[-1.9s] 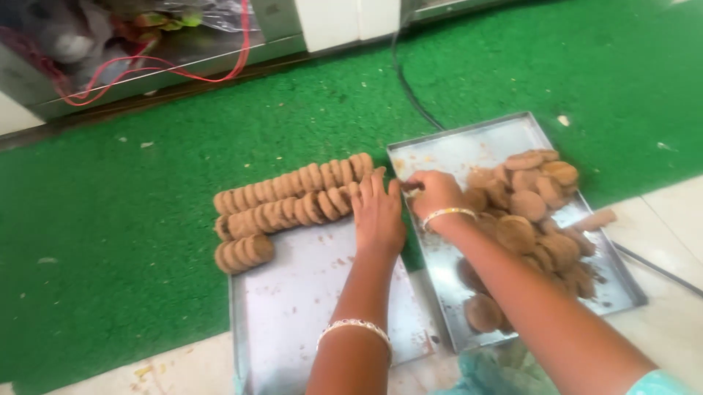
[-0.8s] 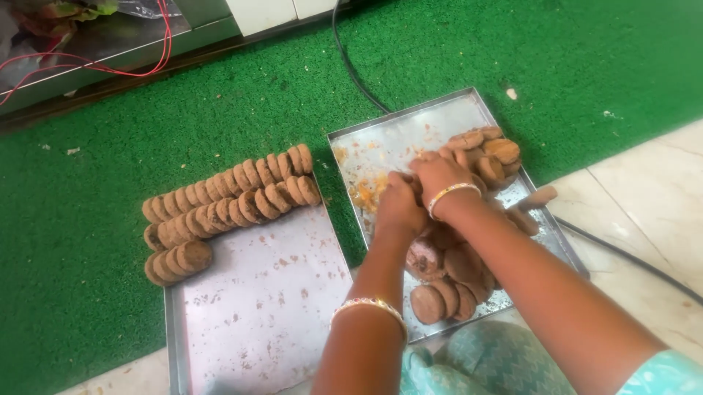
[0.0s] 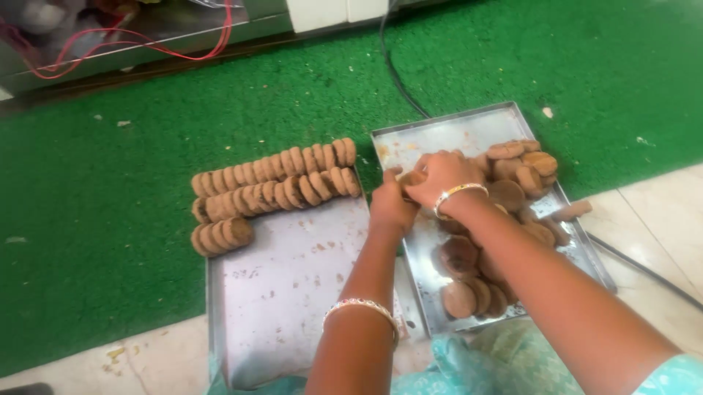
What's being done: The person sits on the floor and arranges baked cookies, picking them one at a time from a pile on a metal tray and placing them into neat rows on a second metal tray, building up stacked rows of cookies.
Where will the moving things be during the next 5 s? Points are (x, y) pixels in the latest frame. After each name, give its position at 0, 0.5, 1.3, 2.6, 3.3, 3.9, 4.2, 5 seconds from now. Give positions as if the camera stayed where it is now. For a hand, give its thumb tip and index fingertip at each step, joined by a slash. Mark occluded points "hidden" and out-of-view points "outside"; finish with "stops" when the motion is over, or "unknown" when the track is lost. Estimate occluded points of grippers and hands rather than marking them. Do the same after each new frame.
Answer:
round brown cookie: (409, 181) (320, 203) (243, 227) (247, 221) (246, 233) stops
left hand: (418, 202)/(397, 169) (324, 214)/(323, 193) (231, 239)/(235, 215) (239, 226)/(231, 210) (332, 218)/(341, 190) (485, 180)/(493, 154) (502, 187)/(500, 148) (505, 177)/(505, 143)
right hand: (408, 187)/(417, 178) (325, 206)/(335, 196) (248, 226)/(255, 221) (250, 224)/(262, 221) (396, 180)/(397, 182) (508, 155)/(511, 146) (517, 149)/(514, 139) (512, 154)/(521, 147)

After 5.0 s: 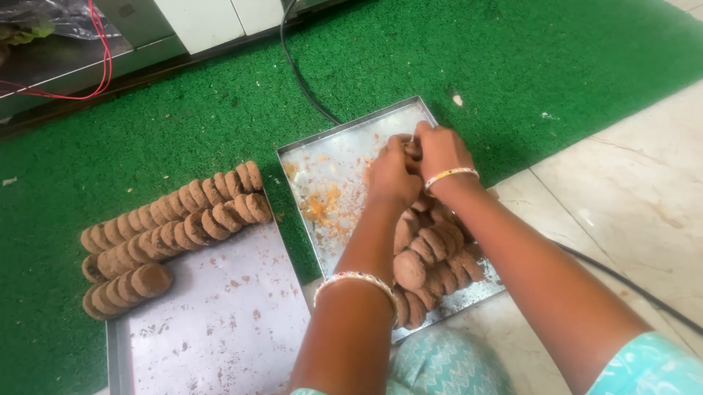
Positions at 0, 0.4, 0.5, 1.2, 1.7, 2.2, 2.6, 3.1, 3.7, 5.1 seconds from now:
round brown cookie: (412, 150) (379, 162) (361, 168) (366, 194) (291, 202) (192, 258) (166, 269) (163, 269) (169, 268) (159, 273)
left hand: (412, 176)/(407, 141) (368, 162)/(361, 142) (353, 162)/(348, 150) (358, 186)/(358, 194) (290, 191)/(290, 199) (196, 255)/(204, 265) (167, 274)/(160, 275) (163, 261)/(143, 265) (162, 267)/(141, 266) (378, 175)/(368, 168)
right hand: (415, 152)/(422, 143) (375, 162)/(388, 153) (360, 169)/(369, 164) (373, 184)/(369, 170) (288, 207)/(282, 198) (184, 273)/(190, 257) (166, 281)/(169, 265) (158, 282)/(153, 271) (169, 276)/(158, 264) (385, 176)/(390, 148)

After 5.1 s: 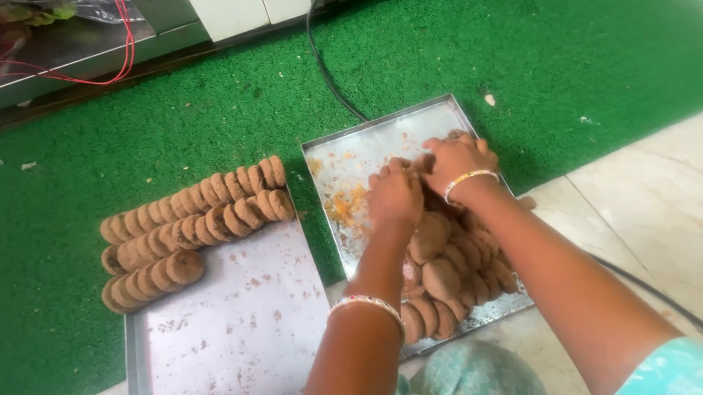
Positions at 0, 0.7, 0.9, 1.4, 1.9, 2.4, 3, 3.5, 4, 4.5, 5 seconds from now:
round brown cookie: hidden (421, 157) (409, 152) (322, 191) (263, 234) (266, 241) (259, 245) (254, 238) (254, 238) (254, 238) (256, 233)
left hand: (414, 174)/(402, 167) (406, 183)/(404, 154) (392, 187)/(390, 153) (317, 212)/(310, 189) (243, 243)/(242, 231) (246, 252)/(256, 235) (284, 265)/(250, 242) (288, 255)/(245, 242) (267, 256)/(230, 242) (266, 249)/(236, 233) (263, 256)/(230, 234)
right hand: (421, 175)/(426, 146) (416, 170)/(415, 145) (400, 166)/(402, 138) (313, 200)/(331, 183) (271, 237)/(286, 225) (282, 241)/(285, 227) (288, 222)/(292, 201) (281, 204)/(280, 188) (260, 211)/(276, 190) (261, 210)/(279, 190) (244, 242)/(269, 210)

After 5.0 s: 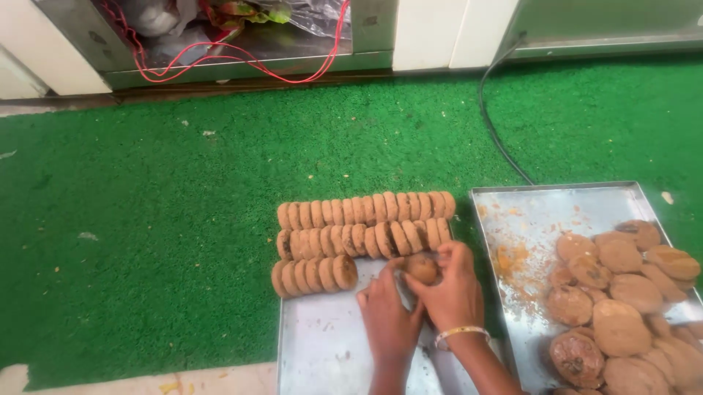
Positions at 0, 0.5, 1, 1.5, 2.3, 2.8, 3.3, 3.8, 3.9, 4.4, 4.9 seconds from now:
round brown cookie: (421, 269) (414, 276) (377, 273) (361, 273) (369, 278) (374, 281) (374, 281) (374, 281) (374, 281) (374, 281) hidden
round brown cookie: hidden hidden hidden hidden hidden hidden (567, 295) (556, 292) (543, 289) (446, 273) (377, 278)
left hand: (424, 295)/(398, 262) (388, 293)/(388, 261) (362, 285)/(352, 281) (344, 297)/(341, 264) (368, 278)/(357, 253) (538, 311)/(531, 270) (575, 323)/(571, 297) (558, 308)/(557, 293) (548, 300)/(547, 285) (454, 280)/(443, 266) (379, 282)/(368, 278)
right hand: (408, 275)/(442, 251) (404, 281)/(425, 257) (376, 282)/(388, 267) (364, 273)/(374, 264) (422, 274)/(427, 267) (560, 293)/(553, 275) (604, 305)/(583, 284) (590, 307)/(568, 280) (578, 296)/(562, 271) (472, 282)/(468, 261) (385, 295)/(387, 272)

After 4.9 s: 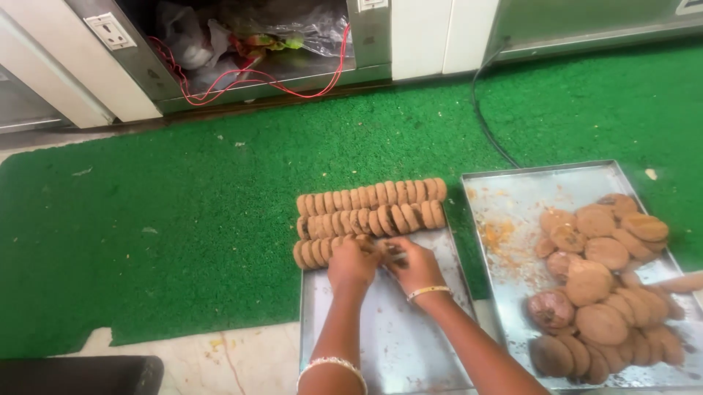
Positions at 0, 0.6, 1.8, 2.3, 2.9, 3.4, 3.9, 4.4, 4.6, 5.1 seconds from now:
round brown cookie: hidden hidden hidden hidden hidden (582, 235) (575, 230) (510, 230) (498, 237) (411, 227)
round brown cookie: hidden hidden hidden hidden hidden (612, 230) (606, 228) (550, 211) (526, 217) (439, 228)
left hand: (380, 252)/(372, 250) (361, 244)/(363, 235) (372, 250)/(364, 239) (420, 249)/(406, 223) (553, 260)/(549, 238) (587, 258)/(589, 232) (577, 243)/(583, 226) (519, 235)/(514, 220) (520, 248)/(508, 235) (430, 243)/(419, 221)
right hand: (386, 263)/(388, 244) (381, 251)/(387, 244) (381, 248)/(392, 245) (458, 235)/(449, 232) (572, 225)/(576, 221) (600, 239)/(608, 223) (595, 234)/(600, 213) (531, 222)/(544, 197) (510, 228)/(520, 205) (429, 235)/(435, 220)

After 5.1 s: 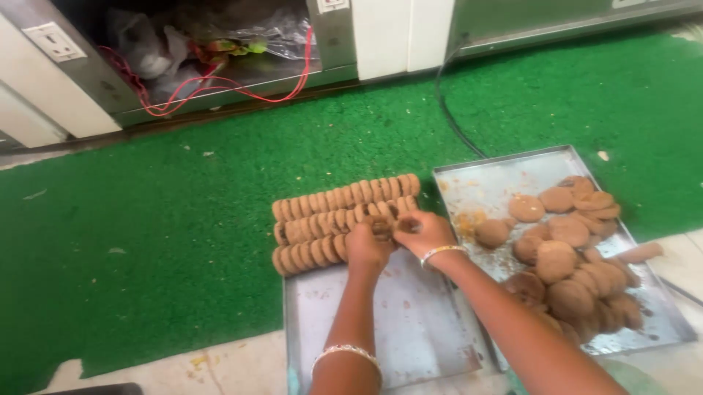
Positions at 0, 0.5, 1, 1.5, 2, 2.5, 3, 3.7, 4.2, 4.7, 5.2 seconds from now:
round brown cookie: (379, 228) (350, 236) (347, 236) hidden hidden hidden hidden hidden hidden hidden hidden
round brown cookie: (405, 226) (368, 243) (367, 241) (369, 244) (374, 244) (372, 251) stops
round brown cookie: (492, 233) (492, 233) (492, 233) (492, 233) (492, 233) (492, 233) (492, 233) (498, 230) (502, 228) (484, 215) (435, 209)
round brown cookie: (526, 208) (526, 208) (526, 208) (526, 208) (526, 208) (526, 208) (530, 211) (535, 214) (528, 214) (514, 223) (467, 222)
left hand: (398, 242)/(386, 222) (352, 243)/(351, 237) (360, 251)/(350, 239) (349, 248)/(353, 238) (352, 248)/(354, 237) (355, 243)/(351, 233) (452, 238)/(460, 215) (527, 251)/(512, 215) (518, 230)/(506, 226) (492, 229)/(493, 216) (461, 217)/(446, 203)
right hand: (396, 234)/(402, 219) (368, 241)/(376, 233) (370, 240)/(377, 238) (367, 240)/(375, 239) (367, 241)/(373, 240) (404, 229)/(408, 228) (499, 211)/(498, 209) (544, 223)/(545, 199) (535, 234)/(522, 205) (527, 232)/(504, 211) (461, 236)/(458, 207)

